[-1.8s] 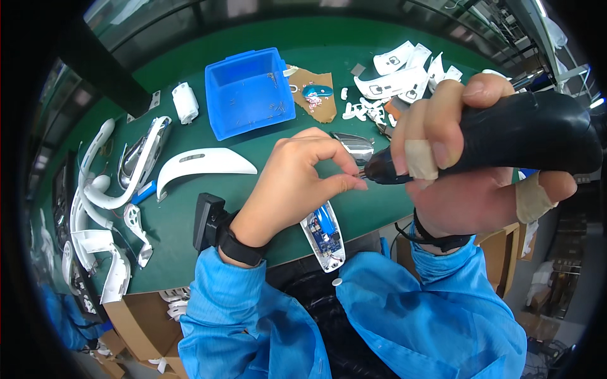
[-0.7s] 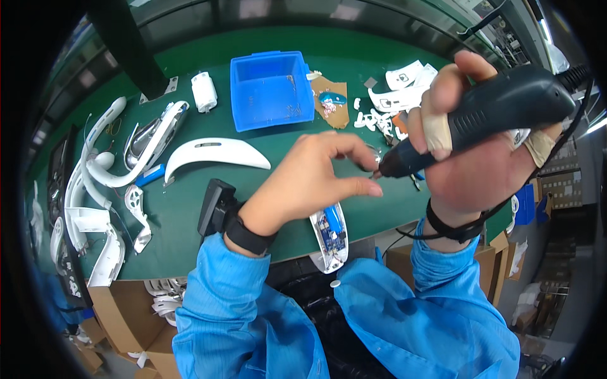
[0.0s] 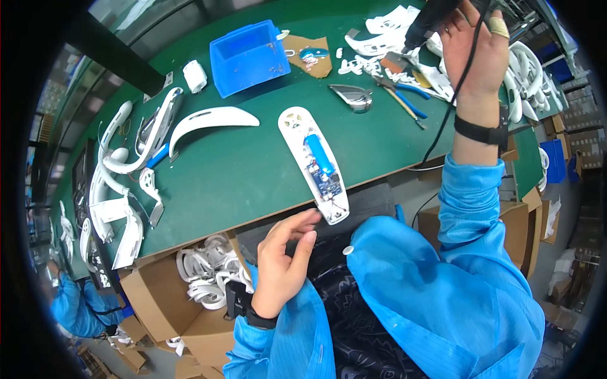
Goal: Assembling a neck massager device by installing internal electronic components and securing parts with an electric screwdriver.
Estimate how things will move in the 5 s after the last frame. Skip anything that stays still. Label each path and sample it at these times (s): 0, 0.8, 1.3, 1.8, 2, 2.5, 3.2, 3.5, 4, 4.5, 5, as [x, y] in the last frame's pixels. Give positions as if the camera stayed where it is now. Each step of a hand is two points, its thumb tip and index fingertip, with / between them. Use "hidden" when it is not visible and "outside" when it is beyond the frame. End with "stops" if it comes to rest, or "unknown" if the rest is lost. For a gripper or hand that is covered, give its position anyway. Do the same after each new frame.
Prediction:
black electric screwdriver: [434, 13] outside stops
white massager housing with blue battery and circuit board: [314, 163] [315, 166] [306, 196] [278, 230] [274, 235] [274, 234] [277, 231] stops
tape-wrapped metal pry tool: [404, 106] [404, 106] [404, 106] [404, 106] [404, 106] [404, 106] [404, 106] [404, 106] [396, 100] [401, 84] [402, 88]
round white slotted inner cover: [295, 121] [291, 121] [278, 144] [238, 183] [235, 191] [241, 189] [246, 188] stops
left hand: [310, 234]/[309, 210] [302, 208]/[283, 166] [254, 184]/[302, 151] [251, 208]/[278, 179] [250, 216]/[278, 187] [257, 217]/[282, 188] [266, 216]/[286, 188] stops
right hand: [503, 15]/outside [338, 223]/[340, 201] [338, 275]/[334, 250] [390, 131]/[390, 120] [399, 117]/[403, 105] [403, 118]/[408, 106] [413, 107]/[413, 97] [402, 111]/[403, 101] [404, 118]/[400, 101] [390, 97]/[387, 91] [393, 96]/[394, 93]

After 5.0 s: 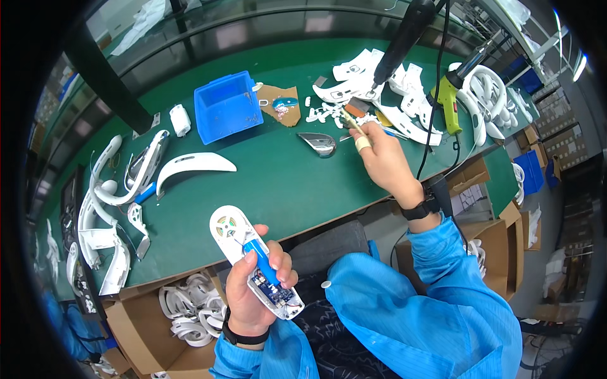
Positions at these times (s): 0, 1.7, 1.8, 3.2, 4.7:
white massager housing with blue battery and circuit board: [255, 262] [262, 254] [263, 254] [262, 255] [298, 270]
tape-wrapped metal pry tool: [360, 132] [277, 275] [277, 275] [276, 267] [209, 291]
round white slotted inner cover: [227, 226] [234, 214] [234, 214] [234, 216] [302, 241]
left hand: [248, 251]/[263, 224] [250, 244]/[270, 212] [252, 243]/[272, 213] [252, 243]/[271, 214] [300, 262]/[306, 232]
right hand: [358, 137]/[359, 134] [288, 287]/[297, 272] [288, 287]/[297, 272] [288, 285]/[294, 268] [339, 216]/[339, 196]

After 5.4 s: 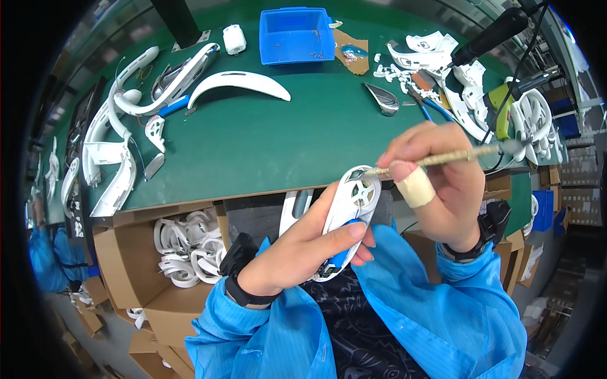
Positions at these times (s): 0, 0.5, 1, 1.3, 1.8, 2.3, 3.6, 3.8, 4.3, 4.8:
white massager housing with blue battery and circuit board: [347, 224] [350, 229] [350, 229] [357, 235] [347, 229] [347, 230] [312, 216] [314, 217] [316, 221] [319, 216]
tape-wrapped metal pry tool: [436, 160] [412, 127] [445, 192] [414, 141] [446, 153] [447, 189] [414, 204] [408, 220] [417, 158] [424, 185]
round white slotted inner cover: [361, 193] [366, 200] [366, 199] [376, 208] [361, 200] [363, 202] [308, 184] [310, 184] [312, 191] [316, 183]
left hand: [363, 219]/[362, 185] [361, 215]/[367, 198] [363, 216]/[370, 193] [371, 227]/[375, 207] [360, 219]/[365, 196] [364, 221]/[363, 193] [296, 194]/[325, 191] [297, 195]/[324, 194] [299, 203]/[327, 182] [300, 197]/[329, 187]
right hand: [393, 168]/[401, 151] [377, 159]/[377, 142] [395, 195]/[399, 188] [394, 169]/[387, 154] [414, 167]/[415, 149] [397, 193]/[404, 183] [371, 191]/[386, 180] [362, 202]/[381, 190] [385, 167]/[389, 158] [375, 184]/[387, 174]

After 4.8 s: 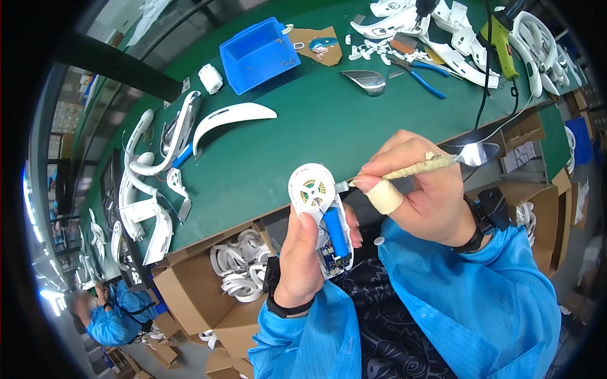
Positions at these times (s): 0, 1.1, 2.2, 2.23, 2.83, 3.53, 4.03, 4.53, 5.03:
white massager housing with blue battery and circuit board: [323, 222] [317, 222] [294, 213] [293, 212] [303, 217] [301, 217] [302, 207] [304, 208] [308, 206]
tape-wrapped metal pry tool: [414, 170] [430, 110] [369, 252] [377, 268] [363, 285] [366, 224] [384, 247] [376, 253] [365, 276]
round white slotted inner cover: [313, 192] [305, 190] [336, 287] [339, 292] [312, 310] [330, 277] [350, 263] [354, 263] [346, 280]
left hand: [297, 211]/[331, 190] [289, 207]/[320, 176] [246, 201]/[300, 182] [246, 201]/[300, 181] [256, 209]/[314, 182] [256, 207]/[315, 177] [247, 205]/[287, 152] [251, 203]/[288, 153] [253, 202]/[294, 151]
right hand: [361, 182]/[367, 171] [404, 117]/[386, 103] [342, 288]/[322, 264] [349, 297]/[331, 279] [344, 308]/[321, 284] [350, 258]/[351, 236] [365, 271]/[367, 253] [367, 259]/[360, 249] [355, 281]/[347, 268]

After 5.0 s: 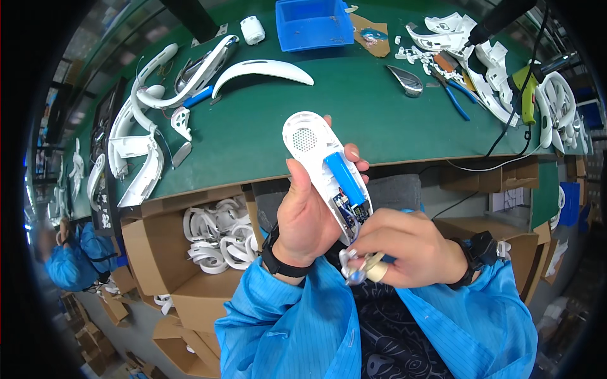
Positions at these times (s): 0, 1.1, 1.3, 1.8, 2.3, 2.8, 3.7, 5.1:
white massager housing with blue battery and circuit board: [329, 177] [348, 200] [343, 203] [353, 207] [354, 208] [358, 208] [337, 195] [344, 195]
tape-wrapped metal pry tool: [370, 262] [424, 146] [427, 153] [414, 110] [429, 127] [440, 140] [440, 153] [438, 145]
round white slotted inner cover: [349, 263] [321, 281] [311, 275] [311, 278] [315, 275] [321, 276] [328, 268] [337, 265]
left hand: [276, 156]/[326, 121] [334, 177]/[370, 172] [349, 189]/[371, 177] [367, 196]/[378, 189] [369, 197]/[378, 189] [376, 199]/[386, 199] [352, 191]/[361, 170] [353, 180]/[366, 180]
right hand: [358, 266]/[355, 250] [389, 156]/[391, 139] [385, 165]/[382, 155] [380, 142]/[382, 130] [401, 152]/[396, 142] [398, 164]/[393, 157] [397, 157]/[407, 141] [392, 156]/[403, 137]

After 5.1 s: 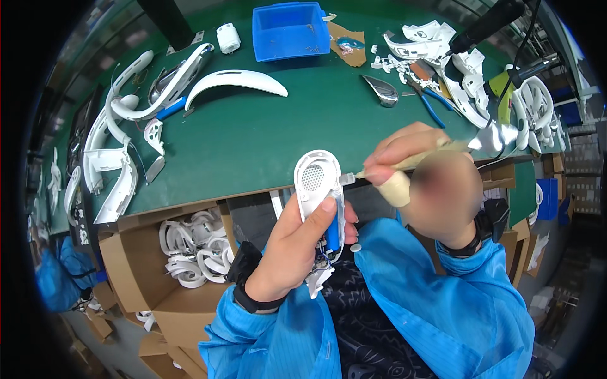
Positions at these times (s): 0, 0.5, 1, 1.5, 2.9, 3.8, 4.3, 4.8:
white massager housing with blue battery and circuit board: [321, 209] [324, 210] [323, 212] [332, 204] [320, 200] [326, 205] stops
tape-wrapped metal pry tool: [417, 159] [404, 148] [379, 112] [354, 162] [331, 158] [341, 140] [339, 145] [336, 137]
round white slotted inner cover: [318, 280] [320, 283] [319, 280] [329, 275] [341, 262] [356, 257] [349, 263] [348, 263]
left hand: [329, 195]/[342, 193] [329, 198]/[347, 200] [333, 200]/[347, 188] [350, 206]/[351, 187] [341, 200]/[342, 184] [342, 233]/[337, 177] [339, 242]/[341, 191] [284, 181]/[341, 189]
right hand: [370, 171]/[381, 152] [364, 172]/[369, 162] [359, 140]/[354, 131] [338, 176]/[337, 142] [327, 166]/[329, 151] [333, 150]/[337, 136] [334, 154]/[337, 138] [332, 150]/[339, 134]

